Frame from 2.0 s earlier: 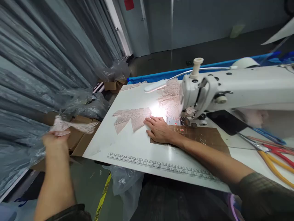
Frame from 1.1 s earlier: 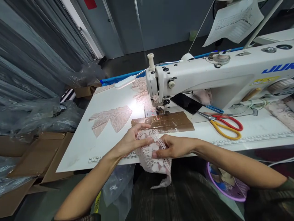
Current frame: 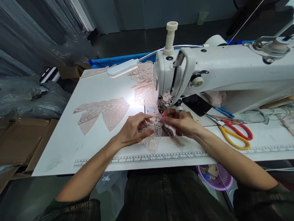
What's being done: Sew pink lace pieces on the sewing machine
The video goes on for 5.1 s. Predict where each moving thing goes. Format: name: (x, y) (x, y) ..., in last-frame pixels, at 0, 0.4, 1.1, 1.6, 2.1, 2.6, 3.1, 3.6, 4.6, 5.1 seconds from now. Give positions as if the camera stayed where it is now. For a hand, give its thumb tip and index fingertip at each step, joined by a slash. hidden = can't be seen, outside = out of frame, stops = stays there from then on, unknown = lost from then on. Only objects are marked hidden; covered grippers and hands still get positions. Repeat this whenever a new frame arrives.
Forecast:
pink lace piece: (155, 131) (150, 132) (150, 131) (149, 131) (149, 132) (149, 132) (150, 132) (149, 131) (150, 136) (154, 129)
left hand: (155, 130)/(154, 120) (152, 126)/(149, 116) (152, 126)/(146, 115) (150, 132)/(145, 115) (147, 127)/(144, 115) (147, 127)/(143, 115) (149, 127)/(144, 115) (148, 128)/(143, 115) (155, 129)/(157, 122) (156, 120)/(160, 113)
right hand: (161, 119)/(162, 117) (166, 119)/(162, 117) (162, 128)/(156, 121) (163, 129)/(156, 122) (161, 125)/(154, 118) (168, 118)/(162, 114) (169, 121)/(161, 118) (165, 132)/(156, 131) (164, 132)/(155, 131) (167, 127)/(157, 123)

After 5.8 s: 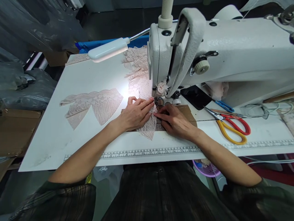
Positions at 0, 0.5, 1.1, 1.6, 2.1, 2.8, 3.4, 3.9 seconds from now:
pink lace piece: (148, 123) (149, 123) (150, 124) (150, 119) (151, 115) (149, 113) (148, 111) (147, 107)
left hand: (150, 113)/(156, 106) (151, 113)/(155, 105) (153, 114)/(155, 110) (152, 116)/(155, 109) (152, 113)/(155, 105) (146, 104)/(148, 100) (151, 120)/(149, 123) (151, 121)/(151, 122)
right hand: (162, 120)/(152, 116) (162, 120)/(152, 116) (162, 120)/(153, 116) (161, 117)/(154, 111) (160, 114)/(154, 108) (165, 113)/(159, 105) (159, 127)/(155, 119) (163, 116)/(160, 114)

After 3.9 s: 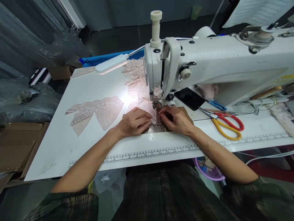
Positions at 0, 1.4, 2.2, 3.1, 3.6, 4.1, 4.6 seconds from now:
pink lace piece: (147, 110) (146, 108) (144, 105) (144, 103) (144, 102) (143, 101) (142, 99)
left hand: (151, 122)/(152, 124) (151, 128)/(154, 126) (153, 125)/(154, 118) (153, 122)/(154, 116) (152, 121)/(153, 117) (151, 120)/(153, 115) (151, 119)/(152, 112)
right hand: (161, 117)/(159, 116) (161, 121)/(153, 117) (160, 118)/(154, 112) (163, 114)/(157, 110) (160, 119)/(153, 116) (160, 118)/(153, 114) (160, 118)/(154, 112)

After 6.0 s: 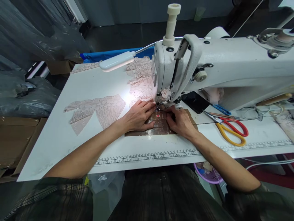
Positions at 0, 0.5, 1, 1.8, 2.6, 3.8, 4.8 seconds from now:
pink lace piece: (96, 109) (96, 109) (96, 109) (96, 109) (96, 109) (96, 109) (91, 112)
bunch of pink lace pieces: (140, 71) (140, 71) (140, 71) (140, 71) (140, 71) hidden (135, 74)
left hand: (155, 122)/(157, 110) (155, 122)/(158, 110) (154, 121)/(158, 109) (155, 121)/(157, 110) (155, 114)/(156, 109) unknown
right hand: (168, 116)/(165, 113) (167, 110)/(164, 110) (168, 103)/(166, 110) (167, 108)/(165, 112) (170, 110)/(168, 112) (169, 111)/(167, 112) (162, 122)/(161, 122)

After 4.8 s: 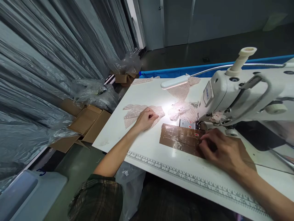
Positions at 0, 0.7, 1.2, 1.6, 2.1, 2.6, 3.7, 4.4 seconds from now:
pink lace piece: (139, 113) (147, 111) (106, 108) (87, 115) (186, 150) (250, 198) (211, 146) (187, 148)
left hand: (157, 116)/(155, 120) (147, 106)/(148, 109) (90, 108)/(92, 101) (71, 112)/(80, 108) (189, 158)/(183, 153) (203, 184)/(195, 178) (192, 157)/(196, 142) (190, 140)/(184, 127)
right hand: (202, 141)/(200, 141) (160, 126)/(156, 119) (160, 128)/(153, 122) (161, 125)/(155, 120) (184, 137)/(176, 140) (247, 184)/(228, 183) unknown

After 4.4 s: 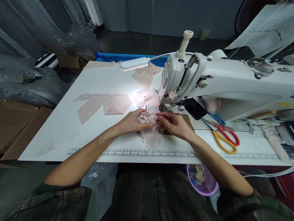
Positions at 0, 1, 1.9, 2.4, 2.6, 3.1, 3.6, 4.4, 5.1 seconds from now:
left hand: (154, 123)/(149, 113) (148, 122)/(145, 113) (148, 125)/(144, 113) (148, 122)/(143, 112) (148, 121)/(142, 111) (144, 112)/(142, 105) (144, 116)/(140, 105) (156, 125)/(158, 118) (157, 121)/(160, 112)
right hand: (158, 118)/(154, 116) (163, 120)/(156, 114) (164, 122)/(156, 116) (164, 130)/(156, 127) (164, 130)/(155, 126) (164, 129)/(155, 126) (164, 129)/(156, 126) (164, 129)/(155, 126) (165, 125)/(158, 121)

